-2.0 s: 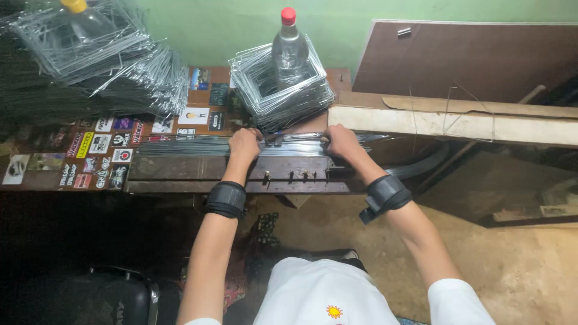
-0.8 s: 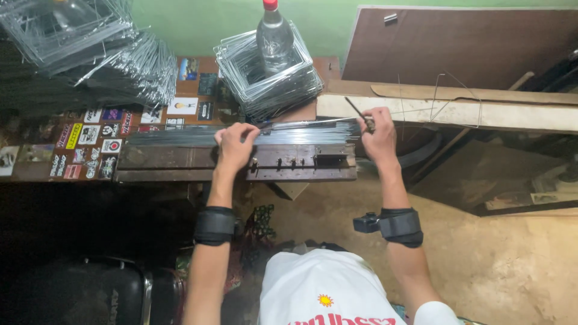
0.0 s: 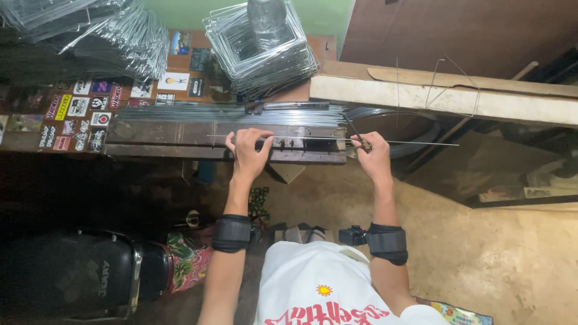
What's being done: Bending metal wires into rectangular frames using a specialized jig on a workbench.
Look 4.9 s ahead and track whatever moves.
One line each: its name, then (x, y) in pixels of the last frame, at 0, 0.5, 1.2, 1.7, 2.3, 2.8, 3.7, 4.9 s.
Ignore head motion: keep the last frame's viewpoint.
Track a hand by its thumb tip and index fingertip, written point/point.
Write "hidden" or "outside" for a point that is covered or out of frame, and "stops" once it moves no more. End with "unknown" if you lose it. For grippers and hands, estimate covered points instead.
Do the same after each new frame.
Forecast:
thin metal wire: (332, 139) (351, 143) (339, 145) stops
metal bending hand tool: (359, 136) (370, 141) (365, 146) (364, 144) (361, 144) (360, 144) (371, 142) (371, 144)
left hand: (272, 139)/(271, 137) (266, 141)/(263, 133) (262, 138)/(256, 140) (258, 138)/(255, 138) (262, 134)/(258, 135) (264, 135)/(257, 136) (260, 137)/(255, 138) (266, 137)/(251, 136)
right hand: (355, 140)/(354, 136) (367, 144)/(366, 138) (364, 148)/(364, 141) (366, 148)/(362, 141) (365, 151)/(359, 141) (366, 153)/(360, 141) (369, 146)/(370, 142) (364, 147)/(365, 141)

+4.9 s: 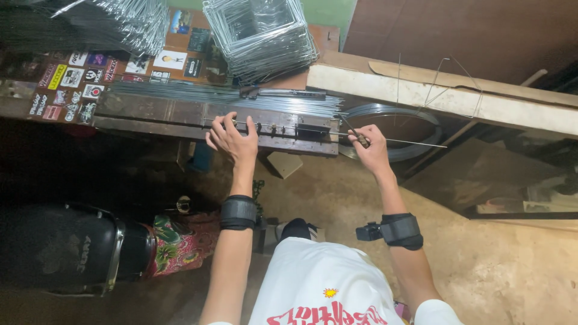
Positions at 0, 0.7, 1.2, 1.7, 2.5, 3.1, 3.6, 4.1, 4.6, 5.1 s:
metal bending hand tool: (357, 135) (372, 130) (370, 113) (364, 106) (357, 102) (360, 104) (364, 110) (367, 122) (369, 133) (368, 134)
left hand: (250, 118)/(234, 115) (257, 121)/(232, 111) (260, 121)/(229, 109) (264, 120)/(231, 111) (263, 121)/(238, 115) (263, 121)/(237, 115) (262, 122)/(237, 116) (259, 123)/(235, 117) (255, 124)/(233, 117) (251, 129)/(230, 114)
right hand: (350, 137)/(351, 130) (358, 134)/(373, 131) (375, 120)/(363, 116) (360, 120)/(360, 114) (343, 122)/(355, 112) (341, 124)/(360, 115) (343, 127)/(360, 118) (344, 130)/(358, 129) (343, 135)/(361, 134) (343, 135)/(364, 140)

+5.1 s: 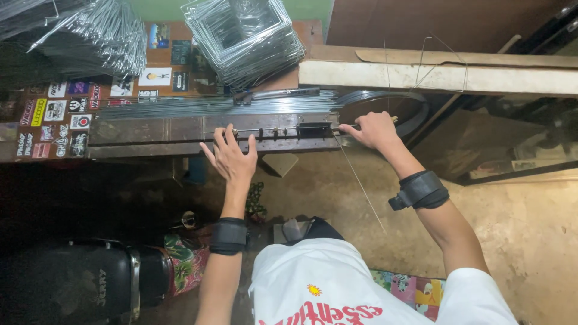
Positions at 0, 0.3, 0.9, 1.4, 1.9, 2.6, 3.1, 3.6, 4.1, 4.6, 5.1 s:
metal bending hand tool: (366, 125) (365, 129) (363, 137) (363, 140) (363, 143) (363, 141) (363, 140) (366, 132) (365, 136) (363, 143) (365, 135)
right hand: (341, 129)/(362, 130) (341, 129)/(363, 137) (341, 132)/(360, 140) (340, 134)/(358, 141) (341, 135)/(357, 144) (342, 136)/(354, 141) (342, 135)/(355, 139) (344, 132)/(359, 137) (342, 134)/(357, 137) (340, 135)/(356, 143) (343, 137)/(356, 133)

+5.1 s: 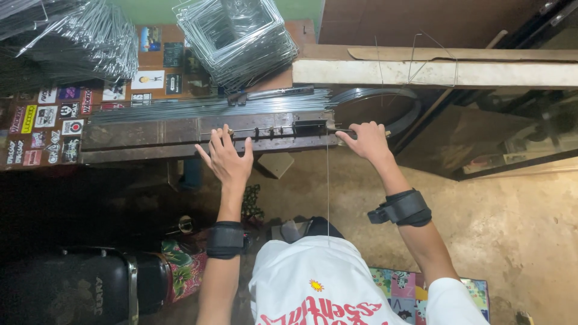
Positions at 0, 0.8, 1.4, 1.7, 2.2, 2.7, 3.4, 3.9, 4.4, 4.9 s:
thin metal wire: (321, 126) (322, 126) (322, 123) (328, 113) (328, 104) (286, 121) (284, 131) (285, 130) (282, 134) (281, 133)
metal bending hand tool: (359, 132) (351, 145) (342, 158) (350, 154) (349, 129) (347, 116) (333, 123) (335, 128) (328, 133) (327, 135)
left hand: (248, 140)/(224, 126) (249, 140)/(224, 126) (249, 134)/(230, 131) (248, 117)/(235, 129) (256, 127)/(244, 119) (284, 118)/(269, 94) (287, 134)/(285, 121) (288, 137)/(281, 126) (275, 129)/(281, 128) (277, 126)/(283, 126)
right hand: (338, 135)/(351, 130) (342, 148)/(347, 150) (325, 163)/(324, 160) (333, 151)/(333, 147) (348, 129)/(340, 119) (339, 111)/(337, 107) (328, 128)/(320, 117) (333, 129)/(322, 117) (325, 132)/(319, 119) (324, 136)/(319, 119)

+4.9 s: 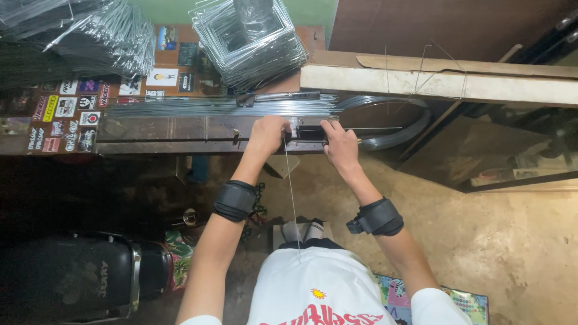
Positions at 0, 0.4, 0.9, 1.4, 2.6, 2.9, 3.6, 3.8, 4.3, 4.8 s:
metal bending hand tool: (330, 141) (332, 143) (338, 145) (361, 129) (351, 100) (344, 97) (342, 100) (343, 103) (349, 104) (353, 107)
right hand: (328, 142)/(323, 124) (329, 144)/(324, 124) (330, 145)/(327, 124) (356, 121)/(359, 110) (344, 123)/(352, 107) (341, 122)/(344, 106) (340, 122)/(337, 103) (340, 124)/(341, 108) (341, 127)/(349, 113) (340, 128)/(354, 115)

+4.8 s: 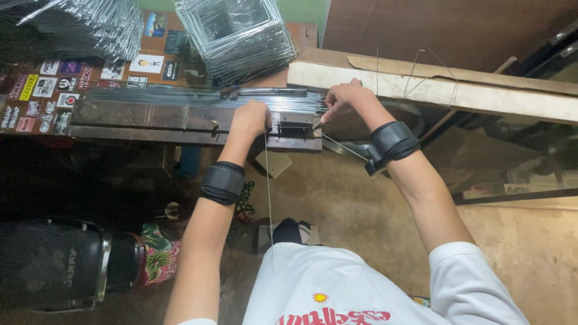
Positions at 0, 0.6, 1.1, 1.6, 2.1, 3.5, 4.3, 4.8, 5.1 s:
metal bending hand tool: (339, 105) (332, 100) (332, 98) (338, 104) (343, 109) (347, 116) (349, 124) (351, 132) (351, 138)
right hand: (324, 125)/(339, 113) (323, 123)/(332, 109) (324, 121)/(330, 106) (325, 125)/(338, 114) (326, 126)/(340, 115) (327, 130)/(341, 121) (326, 131)/(342, 130) (328, 133)/(341, 135) (327, 136)/(340, 139)

